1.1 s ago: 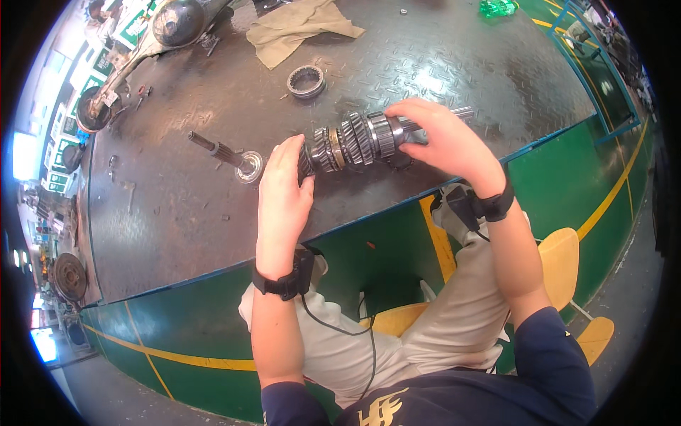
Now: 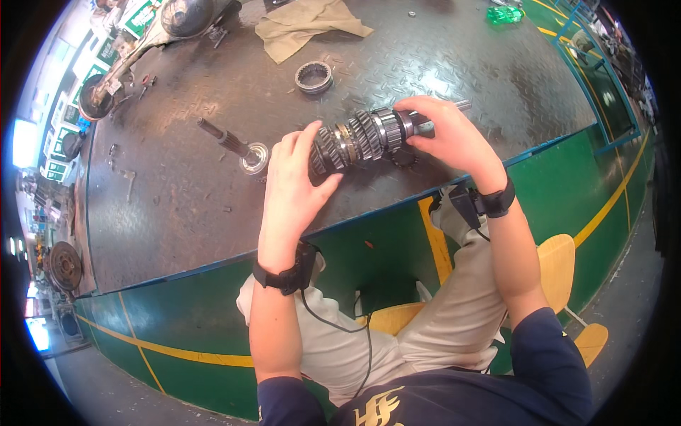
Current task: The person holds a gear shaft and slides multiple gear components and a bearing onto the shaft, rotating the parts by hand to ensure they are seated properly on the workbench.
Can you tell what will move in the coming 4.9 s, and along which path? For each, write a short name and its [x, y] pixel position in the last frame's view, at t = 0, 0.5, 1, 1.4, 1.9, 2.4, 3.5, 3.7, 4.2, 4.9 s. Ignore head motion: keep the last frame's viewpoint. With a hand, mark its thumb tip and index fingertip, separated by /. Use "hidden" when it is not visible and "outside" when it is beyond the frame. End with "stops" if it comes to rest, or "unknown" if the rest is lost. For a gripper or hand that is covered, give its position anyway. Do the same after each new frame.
left hand: [330, 176]/[319, 130] [328, 172]/[317, 128] [328, 172]/[322, 125] [336, 170]/[326, 124] [341, 163]/[336, 119] [336, 166]/[330, 125] [337, 164]/[331, 122] [336, 168]/[329, 123] [339, 172]/[330, 123] [336, 174]/[328, 127]

